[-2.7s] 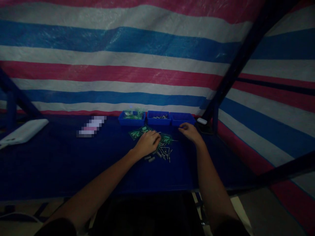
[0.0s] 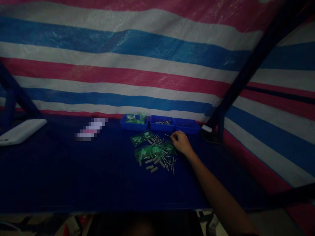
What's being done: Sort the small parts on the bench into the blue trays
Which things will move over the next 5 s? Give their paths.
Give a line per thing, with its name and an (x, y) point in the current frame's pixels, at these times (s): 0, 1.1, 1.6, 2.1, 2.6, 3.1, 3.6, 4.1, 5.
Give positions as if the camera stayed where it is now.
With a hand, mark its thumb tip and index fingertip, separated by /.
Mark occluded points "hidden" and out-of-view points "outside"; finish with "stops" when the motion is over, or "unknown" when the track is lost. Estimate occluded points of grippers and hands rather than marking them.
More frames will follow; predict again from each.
thin metal rod: (168, 136) (167, 135) (167, 134) (168, 133) (163, 137) (159, 137) hidden hidden hidden
right hand: (172, 136)/(171, 137) (171, 136)/(171, 138) (171, 135)/(170, 137) (172, 133)/(172, 138) (166, 135)/(167, 141) (163, 138)/(162, 141) (183, 126)/(187, 120) (168, 136)/(168, 132) (166, 138)/(166, 138)

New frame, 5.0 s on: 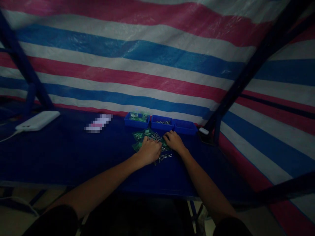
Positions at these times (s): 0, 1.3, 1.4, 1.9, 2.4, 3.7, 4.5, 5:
thin metal rod: hidden (171, 166) (171, 166) (179, 184) (175, 173) (159, 136) hidden hidden
left hand: (161, 150)/(159, 150) (158, 144)/(159, 144) (159, 145)/(160, 145) (175, 180)/(174, 177) (170, 171)/(169, 171) (155, 134)/(153, 141) (169, 166)/(169, 163) (165, 161)/(163, 160)
right hand: (164, 136)/(165, 137) (187, 128)/(189, 127) (198, 130)/(202, 128) (197, 137)/(206, 137) (199, 138)/(209, 137) (162, 137)/(161, 138) (183, 121)/(186, 119) (163, 130)/(163, 131)

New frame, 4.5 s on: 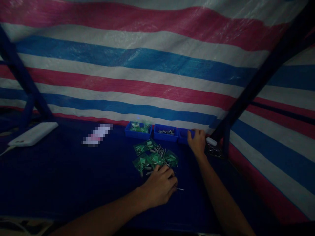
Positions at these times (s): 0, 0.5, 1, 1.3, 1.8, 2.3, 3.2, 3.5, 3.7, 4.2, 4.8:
thin metal rod: hidden hidden hidden hidden hidden hidden hidden (159, 149) (158, 148) (195, 124) hidden
left hand: (176, 189)/(175, 185) (171, 181)/(169, 179) (159, 152)/(159, 154) (159, 152)/(160, 154) (158, 153)/(160, 158) (160, 152)/(160, 155) (161, 154)/(160, 153) (157, 150)/(157, 150) (157, 149)/(157, 149) (166, 181)/(165, 178) (154, 149)/(154, 149)
right hand: (189, 131)/(192, 129) (168, 143)/(167, 144) (162, 146)/(163, 155) (161, 146)/(161, 155) (160, 153)/(164, 159) (166, 149)/(168, 156) (169, 143)/(168, 144) (161, 150)/(159, 149) (161, 151)/(160, 149) (197, 126)/(197, 126) (158, 150)/(156, 150)

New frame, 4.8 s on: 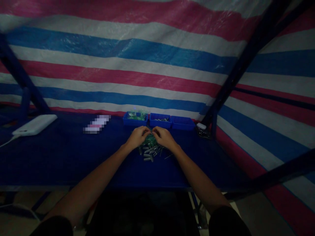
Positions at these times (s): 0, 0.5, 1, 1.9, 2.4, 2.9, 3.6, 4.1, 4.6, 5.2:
green plastic parts bag: (134, 142) (134, 142) (134, 142) (134, 142) (134, 142) (135, 140) (136, 139) (141, 121) (152, 125) (155, 123)
thin metal rod: (151, 132) (184, 114) hidden hidden hidden hidden hidden hidden hidden hidden
thin metal rod: hidden hidden hidden hidden hidden (153, 131) (179, 122) hidden hidden hidden
left hand: (150, 133)/(150, 133) (159, 145)/(158, 143) (160, 142)/(159, 143) (160, 148)/(158, 147) (156, 137)/(157, 138) (153, 129)/(153, 129) (135, 143)/(134, 137) (141, 127)/(140, 126) (151, 130)/(151, 128) (155, 134)/(156, 134)
right hand: (153, 133)/(152, 133) (181, 117)/(184, 115) (170, 125)/(169, 124) (181, 120)/(183, 119) (160, 127)/(159, 129) (155, 133)/(153, 134) (177, 123)/(178, 122) (158, 123)/(155, 121) (153, 127)/(154, 123) (160, 125)/(159, 121)

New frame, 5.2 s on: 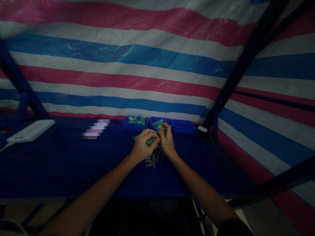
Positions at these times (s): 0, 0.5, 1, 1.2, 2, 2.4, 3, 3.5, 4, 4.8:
green plastic parts bag: (157, 127) (147, 134) (134, 120) (136, 121) (137, 121) hidden hidden hidden hidden hidden
green plastic parts bag: (149, 141) (149, 141) (149, 141) (149, 141) (153, 137) (153, 134) (149, 133) (150, 135) (148, 134) (155, 130)
left hand: (157, 138)/(158, 138) (143, 128)/(143, 130) (135, 123)/(134, 124) (137, 124)/(136, 124) (138, 127)/(136, 124) (151, 133)/(151, 131) (147, 131)/(150, 134) (147, 136)/(148, 136) (143, 129)/(147, 134) (137, 124)/(133, 122)
right hand: (161, 129)/(161, 125) (157, 137)/(151, 132) (161, 132)/(161, 128) (156, 138)/(156, 134) (155, 140)/(154, 131) (156, 138)/(152, 134) (156, 135)/(150, 131) (155, 131)/(153, 135) (155, 137)/(149, 131) (156, 132)/(153, 134)

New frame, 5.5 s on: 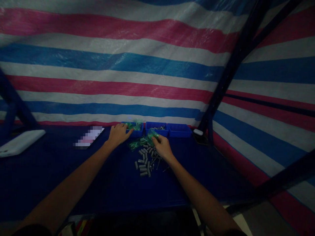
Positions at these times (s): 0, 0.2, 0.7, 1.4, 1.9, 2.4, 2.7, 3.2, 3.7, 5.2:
green plastic parts bag: (152, 134) (152, 135) (144, 140) (129, 121) (131, 127) (132, 129) hidden hidden hidden hidden
green plastic parts bag: hidden hidden hidden hidden (163, 148) (160, 148) (148, 146) (147, 141) (146, 141) (130, 128)
left hand: (133, 130)/(128, 129) (132, 130)/(128, 127) (135, 130)/(136, 136) (126, 119)/(129, 117) (127, 128)/(129, 125) (137, 135)/(135, 129) (147, 141)/(147, 147) (149, 151)/(150, 152) (141, 144)/(142, 143) (129, 132)/(129, 129)
right hand: (152, 137)/(150, 140) (152, 137)/(150, 140) (152, 140)/(147, 136) (159, 137)/(156, 134) (161, 144)/(161, 136) (160, 148)/(157, 139) (153, 146)/(148, 145) (150, 140)/(148, 147) (154, 146)/(144, 140) (150, 146)/(145, 143)

